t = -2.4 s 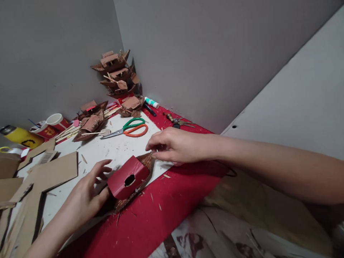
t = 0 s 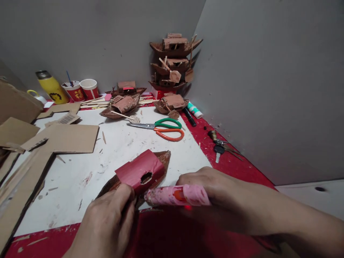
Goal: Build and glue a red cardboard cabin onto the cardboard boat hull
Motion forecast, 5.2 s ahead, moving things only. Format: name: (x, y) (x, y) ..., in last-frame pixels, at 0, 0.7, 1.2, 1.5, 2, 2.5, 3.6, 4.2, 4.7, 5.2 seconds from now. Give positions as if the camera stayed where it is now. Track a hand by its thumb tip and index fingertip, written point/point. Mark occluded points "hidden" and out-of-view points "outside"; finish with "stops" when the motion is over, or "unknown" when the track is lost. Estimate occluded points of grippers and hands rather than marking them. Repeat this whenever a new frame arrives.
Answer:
cardboard boat with red cabin: (140, 176) (140, 178) (139, 177) (140, 177) (143, 184) (135, 184) (137, 185) (137, 195) (143, 202) (147, 187)
pink hot glue gun: (176, 196) (204, 184) (227, 199) (238, 207) (252, 243) stops
left hand: (133, 201)/(131, 214) (133, 203)/(133, 215) (135, 213)/(135, 211) (133, 223)/(118, 229) (126, 211)/(120, 223) (128, 207)/(122, 223) (131, 206)/(113, 212) (133, 218)/(106, 214) (144, 233)/(112, 212) unknown
right hand: (190, 208)/(191, 215) (205, 195)/(208, 201) unknown

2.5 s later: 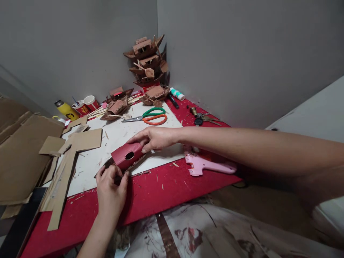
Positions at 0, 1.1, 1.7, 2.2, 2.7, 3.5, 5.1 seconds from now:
cardboard boat with red cabin: (127, 157) (126, 156) (121, 156) (120, 156) (116, 145) (86, 158) (129, 175)
left hand: (125, 172)/(121, 178) (124, 168)/(114, 171) (120, 167)/(107, 167) (120, 167)/(106, 162) (97, 172)/(63, 164) (59, 151)/(81, 140) (109, 155)/(116, 142)
right hand: (145, 152)/(127, 143) (140, 159)/(123, 134) (134, 161)/(119, 126) (134, 162)/(114, 130) (131, 151)/(114, 119) (105, 166)/(91, 140) (121, 157)/(131, 165)

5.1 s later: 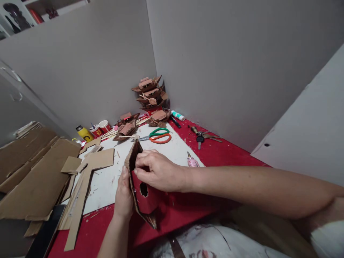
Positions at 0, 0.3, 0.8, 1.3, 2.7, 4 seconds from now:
cardboard boat with red cabin: (143, 188) (144, 190) (137, 188) (125, 185) (132, 176) (151, 176)
left hand: (126, 169)/(130, 159) (130, 168)/(135, 158) (122, 164)/(135, 160) (116, 165)/(128, 154) (116, 160)/(130, 157) (128, 176)/(127, 161)
right hand: (136, 170)/(145, 177) (136, 172)/(143, 182) (134, 159)/(133, 158) (147, 162)/(141, 161) (142, 189)/(131, 159) (167, 161)/(156, 164)

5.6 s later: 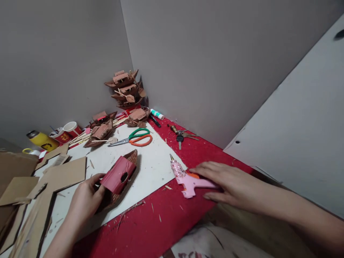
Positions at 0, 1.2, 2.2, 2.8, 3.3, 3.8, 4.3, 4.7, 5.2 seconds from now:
cardboard boat with red cabin: hidden (129, 185) (134, 191) (134, 192) (134, 190) stops
pink hot glue gun: (190, 182) (176, 145) stops
small oar with cardboard blade: (108, 140) (108, 140) (108, 140) (108, 140) (108, 140) (108, 141) (89, 131) (76, 140) (72, 142)
right hand: (200, 190)/(189, 174) (133, 167)/(127, 152) (133, 177)/(128, 168) (136, 170)/(131, 168) (137, 161)/(133, 164) (135, 159)/(135, 164) (135, 162)/(137, 169) (135, 162)/(137, 168) (136, 160)/(136, 166)

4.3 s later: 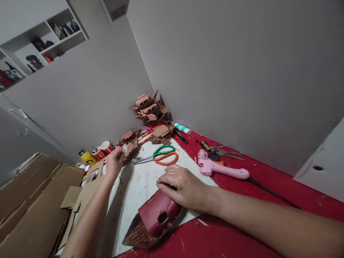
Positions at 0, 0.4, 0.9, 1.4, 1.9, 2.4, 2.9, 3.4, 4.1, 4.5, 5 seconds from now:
pink hot glue gun: (212, 167) (212, 167) (212, 167) (212, 167) (212, 167) (212, 167) (212, 167) (212, 167) (211, 166) (214, 168) (177, 153)
small brown cardboard boat: (130, 149) (129, 151) (129, 152) (129, 154) (128, 162) stops
small oar with cardboard blade: (119, 150) (110, 157) (107, 159) (104, 156) (103, 173) (108, 180) (115, 182) (121, 188) (124, 172) stops
left hand: (126, 154)/(124, 151) (115, 155)/(113, 152) (111, 156)/(110, 155) (111, 156)/(109, 157) (112, 169)/(112, 169) (117, 175)/(117, 174) (127, 182)/(122, 175) (125, 179)/(123, 175) (129, 173)/(128, 172) stops
right hand: (158, 184)/(162, 192) (159, 184)/(161, 191) (160, 182)/(161, 188) (160, 178)/(160, 182) (161, 175)/(162, 180) (160, 172)/(164, 179) (157, 171)/(159, 175) (150, 174)/(151, 177) (221, 170)/(215, 161) (235, 175)/(215, 162) (170, 162)/(163, 156)

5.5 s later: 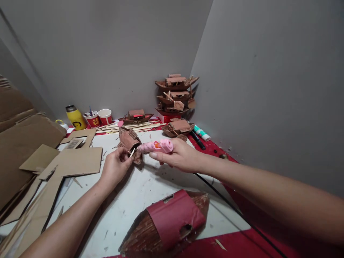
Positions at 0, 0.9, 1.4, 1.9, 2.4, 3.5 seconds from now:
pink hot glue gun: (156, 147) (146, 149) (145, 150) (155, 145) (188, 149) (190, 148)
small oar with cardboard blade: (132, 153) (131, 157) (131, 157) (132, 154) (130, 154) (127, 167)
left hand: (132, 158)/(130, 158) (131, 158)/(130, 159) (131, 158)/(131, 159) (133, 157)/(131, 159) (133, 157)/(127, 152) (136, 156)/(126, 149)
right hand: (150, 155)/(141, 151) (144, 155)/(144, 161) (144, 156)/(138, 157) (151, 152)/(143, 150) (178, 154)/(166, 150) (179, 156)/(166, 148)

